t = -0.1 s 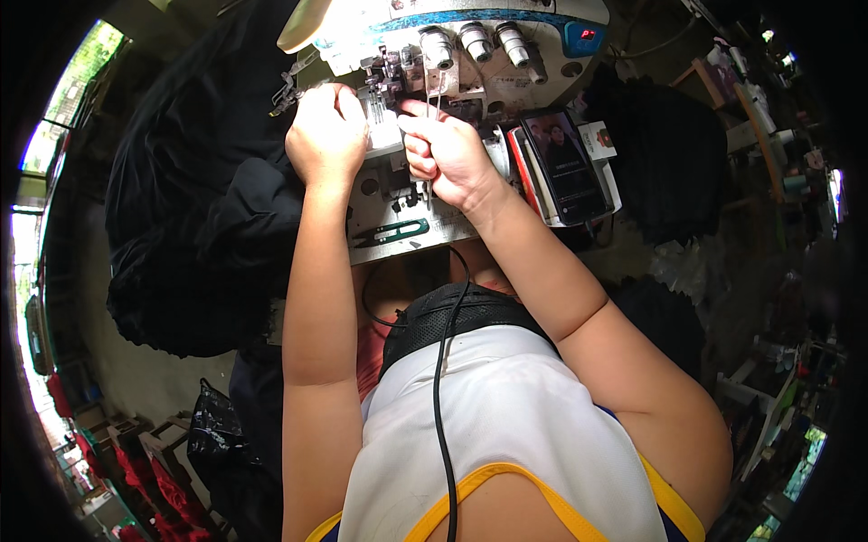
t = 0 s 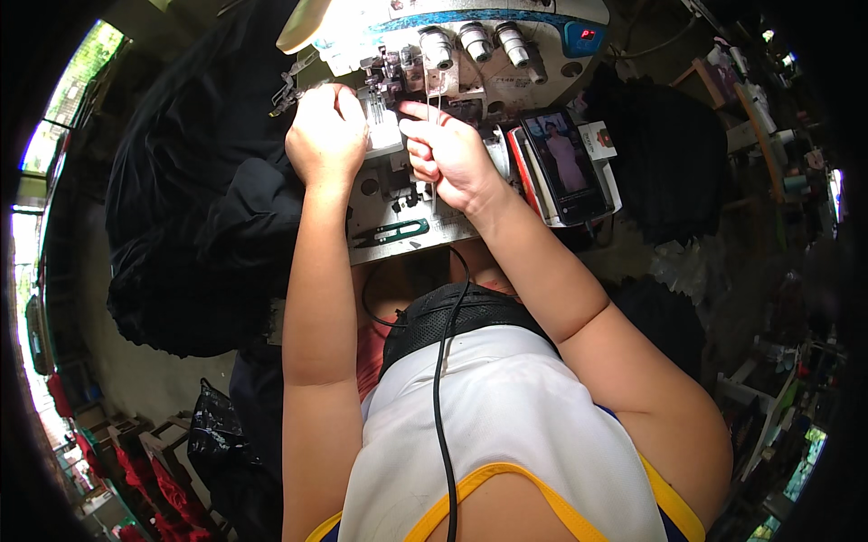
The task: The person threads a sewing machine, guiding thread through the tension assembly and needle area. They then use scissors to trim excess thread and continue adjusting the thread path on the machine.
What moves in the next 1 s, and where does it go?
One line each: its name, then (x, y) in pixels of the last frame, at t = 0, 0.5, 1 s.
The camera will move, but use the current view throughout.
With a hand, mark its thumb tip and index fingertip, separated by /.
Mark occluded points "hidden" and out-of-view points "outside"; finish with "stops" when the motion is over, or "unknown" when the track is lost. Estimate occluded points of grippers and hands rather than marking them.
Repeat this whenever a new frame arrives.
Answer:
right hand: (405, 123)/(398, 108) (421, 118)/(392, 109) (421, 109)/(425, 119)

